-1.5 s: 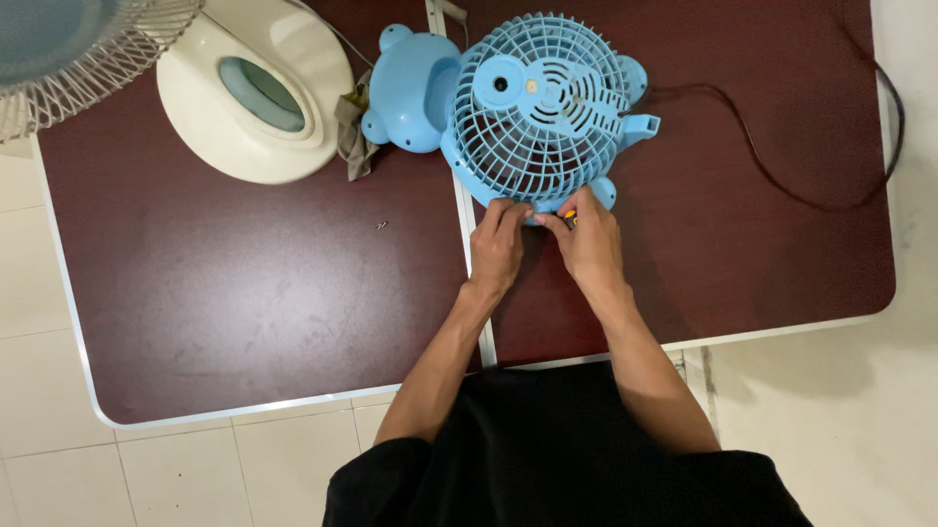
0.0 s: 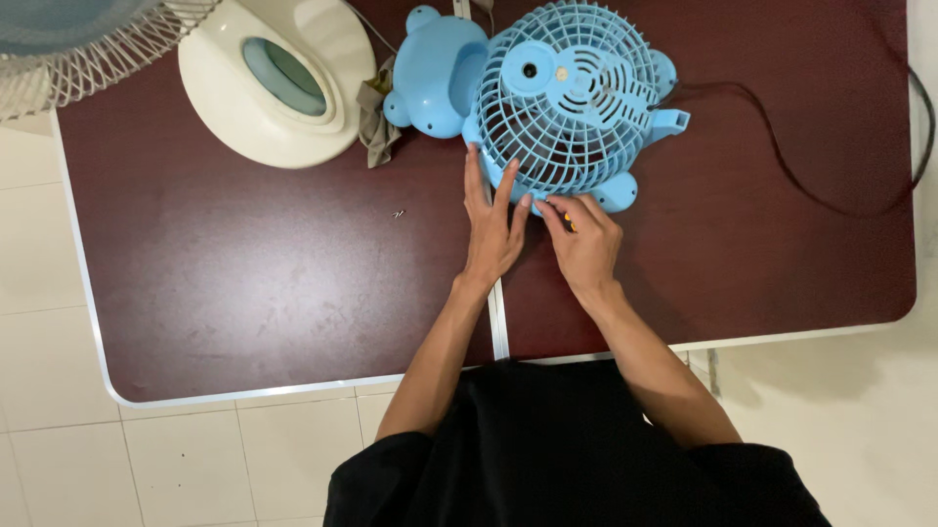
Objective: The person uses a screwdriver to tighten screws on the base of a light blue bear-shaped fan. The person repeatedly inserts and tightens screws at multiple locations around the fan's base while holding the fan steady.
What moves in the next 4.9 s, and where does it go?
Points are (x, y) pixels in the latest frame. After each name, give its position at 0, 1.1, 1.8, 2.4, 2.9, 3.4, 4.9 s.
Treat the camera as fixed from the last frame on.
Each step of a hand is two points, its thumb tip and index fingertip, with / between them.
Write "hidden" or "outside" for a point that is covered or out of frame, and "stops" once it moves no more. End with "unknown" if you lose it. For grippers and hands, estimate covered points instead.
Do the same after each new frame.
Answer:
orange and black screwdriver: (567, 222) hidden hidden hidden (557, 192) (559, 188) hidden
left hand: (526, 196)/(513, 158) (537, 196)/(515, 152) (538, 197)/(516, 155) (515, 167)/(521, 175) (516, 168)/(519, 180) (519, 168)/(522, 178) (521, 177)/(515, 162)
right hand: (539, 204)/(551, 198) (548, 197)/(555, 192) (550, 198)/(556, 194) (542, 186)/(564, 195) (546, 181)/(556, 188) (547, 177)/(559, 183) (560, 183)/(564, 177)

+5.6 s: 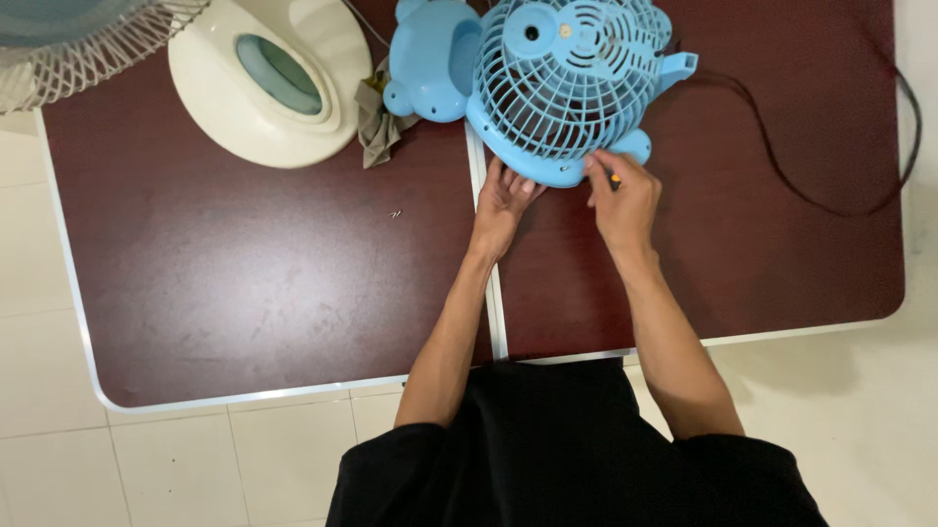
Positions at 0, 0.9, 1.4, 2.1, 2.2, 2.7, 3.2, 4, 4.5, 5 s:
orange and black screwdriver: (616, 180) (620, 163) (623, 159) (617, 170) (615, 171) (610, 172) (601, 190) hidden hidden hidden
left hand: (533, 180)/(516, 140) (558, 189)/(545, 182) (558, 186)/(559, 186) (535, 180)/(553, 178) (534, 180)/(552, 179) (538, 175)/(538, 176) stops
right hand: (586, 159)/(590, 149) (599, 141)/(603, 141) (600, 137)/(604, 135) (592, 147)/(594, 146) (592, 148)/(594, 147) (586, 148)/(584, 147) (571, 166)/(577, 161) (560, 168)/(562, 167) stops

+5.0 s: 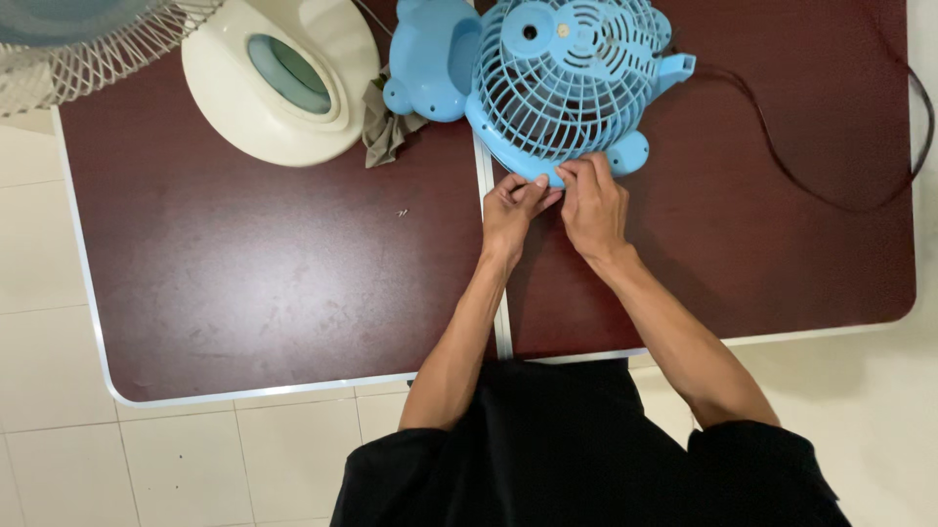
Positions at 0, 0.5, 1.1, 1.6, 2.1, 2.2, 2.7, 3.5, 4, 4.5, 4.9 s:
orange and black screwdriver: hidden hidden hidden hidden hidden hidden hidden (627, 208) (625, 213) (608, 205) (630, 189)
small metal screwdriver bit: hidden hidden hidden hidden hidden hidden hidden (589, 168) (576, 186) (559, 197) (574, 212)
left hand: (543, 179)/(546, 177) (543, 180)/(546, 179) (538, 176)/(543, 178) (540, 176)/(542, 176) (540, 173)/(544, 174) (540, 174)/(544, 175) (543, 176)/(544, 175) (539, 171)/(540, 179) (554, 192)/(555, 166) (552, 203)/(557, 183) (565, 219)/(570, 204)
right hand: (563, 168)/(569, 166) (561, 173)/(566, 170) (554, 166)/(568, 176) (555, 161)/(567, 172) (556, 166)/(562, 160) (559, 170)/(562, 164) (564, 168)/(566, 167) (603, 164)/(594, 159) (586, 180)/(585, 179) (613, 180)/(607, 150) (658, 169)/(658, 159)

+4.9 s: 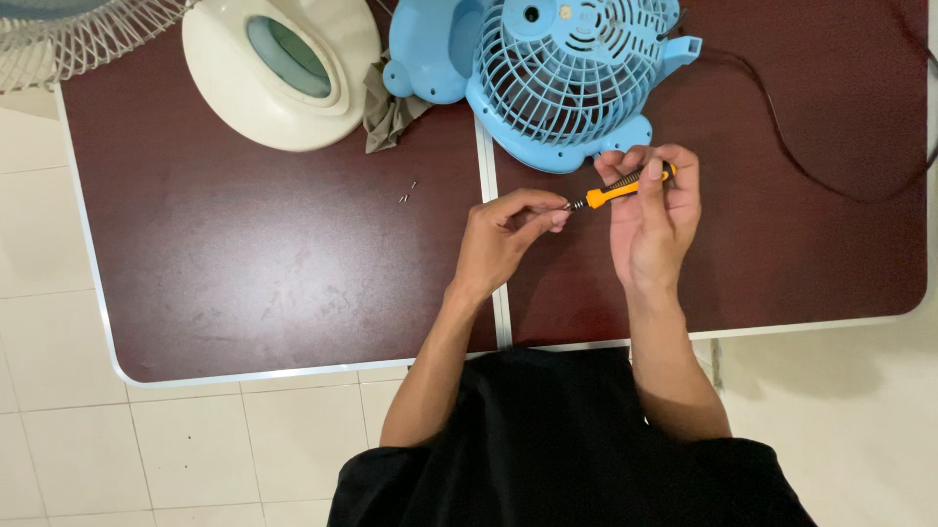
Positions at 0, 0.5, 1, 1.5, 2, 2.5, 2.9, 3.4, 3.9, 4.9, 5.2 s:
light blue bear-shaped fan: (558, 64) (558, 64) (558, 64) (558, 64) (564, 65) (566, 66) (545, 79) stops
orange and black screwdriver: (624, 186) (626, 186) (608, 181) (603, 183) (744, 156) (737, 169) (664, 173) (648, 175) (662, 181) (652, 198) (607, 177)
small metal screwdriver bit: (567, 208) (567, 207) (543, 199) (547, 185) (678, 125) (663, 159) (599, 176) (587, 178) (605, 179) (599, 181) (553, 177)
left hand: (558, 216)/(564, 200) (559, 217)/(563, 203) (536, 205)/(538, 192) (537, 192)/(543, 177) (596, 164)/(584, 122) (578, 156)/(577, 91) (530, 165)/(542, 101) (526, 159)/(539, 94) (561, 204)/(539, 179) (567, 202)/(561, 174) (563, 200)/(528, 175)
right hand: (654, 165)/(655, 154) (647, 172)/(650, 158) (631, 166)/(627, 157) (623, 170)/(611, 167) (766, 157)/(779, 148) (754, 169)/(765, 153) (671, 172)/(681, 153) (654, 172)/(664, 155) (669, 181)/(679, 168) (644, 201)/(662, 182) (595, 179)/(609, 162)

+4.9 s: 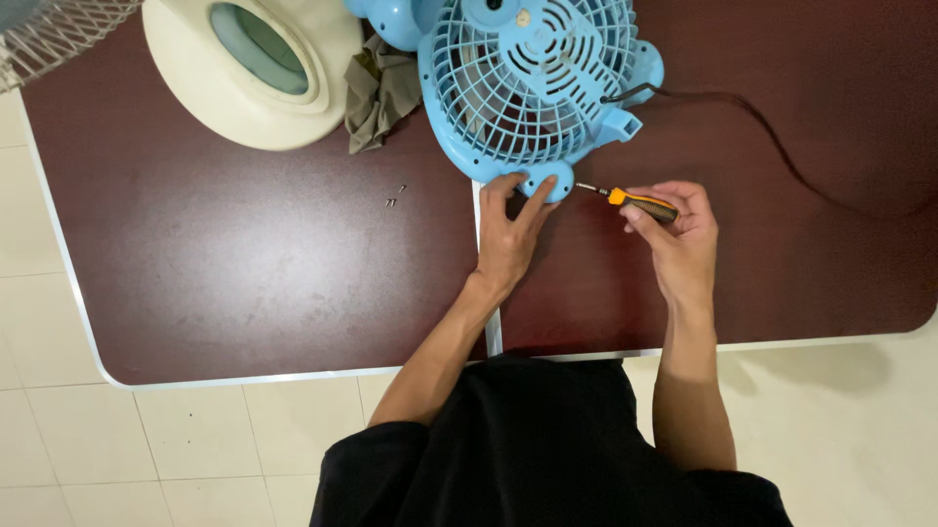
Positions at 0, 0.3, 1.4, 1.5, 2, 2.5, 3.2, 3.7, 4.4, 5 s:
orange and black screwdriver: (640, 205) (593, 186) (543, 167) (541, 169) (547, 168) (555, 164) (574, 188) (586, 203) (608, 174) (611, 183)
small metal screwdriver bit: (586, 186) (536, 185) hidden hidden hidden hidden hidden (540, 179) (553, 196) (546, 210)
left hand: (554, 205)/(547, 178) (549, 204)/(512, 178) (545, 201)/(514, 176) (546, 201)/(515, 176) (548, 201)/(517, 176) (547, 200)/(516, 174) (546, 200)/(523, 167) (534, 189)/(535, 174) (539, 210)/(545, 191) (528, 215)/(538, 203)
right hand: (633, 208)/(652, 189) (580, 188)/(594, 170) (528, 180)/(527, 147) (528, 178)/(531, 147) (539, 177)/(541, 147) (550, 173)/(551, 143) (533, 175)/(540, 171) (552, 174)/(552, 170) (646, 151)/(643, 142) (631, 165)/(637, 157)

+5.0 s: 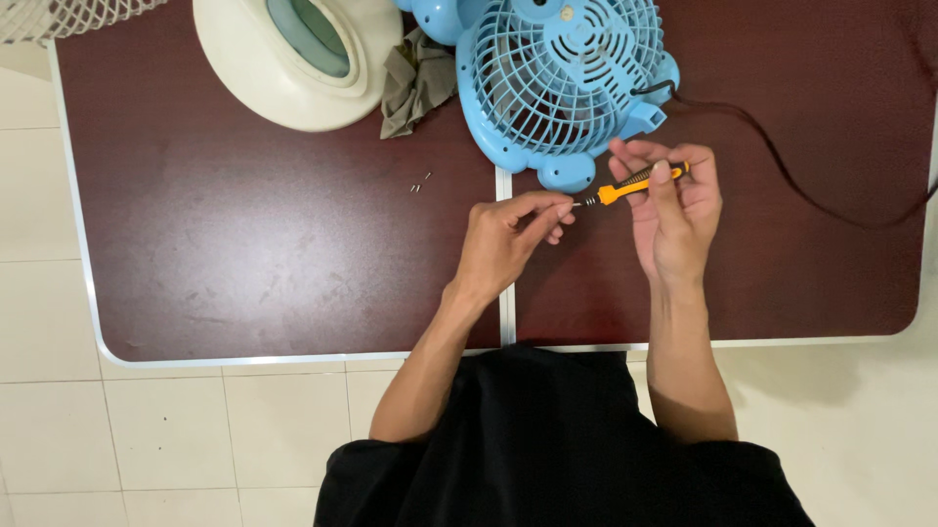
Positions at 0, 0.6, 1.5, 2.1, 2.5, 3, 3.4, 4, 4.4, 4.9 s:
orange and black screwdriver: (640, 181) (610, 211) (597, 208) (595, 200) (615, 183) (646, 158) (637, 162) (618, 167) (607, 168) (609, 172)
small metal screwdriver bit: (576, 205) (556, 207) (549, 187) (542, 180) (552, 182) (592, 171) (589, 175) hidden hidden hidden
left hand: (559, 208)/(568, 198) (545, 205)/(551, 197) (535, 180)/(541, 183) (535, 174)/(541, 170) (541, 186)/(547, 172) (528, 185)/(532, 171) (526, 187)/(530, 174) stops
right hand: (661, 165)/(667, 158) (604, 207)/(591, 204) (584, 205)/(581, 194) (587, 211)/(599, 192) (613, 188)/(637, 166) (638, 163)/(663, 136) (629, 168)/(650, 136) (606, 182)/(617, 142) (598, 179)/(602, 149) (596, 178)/(604, 154)

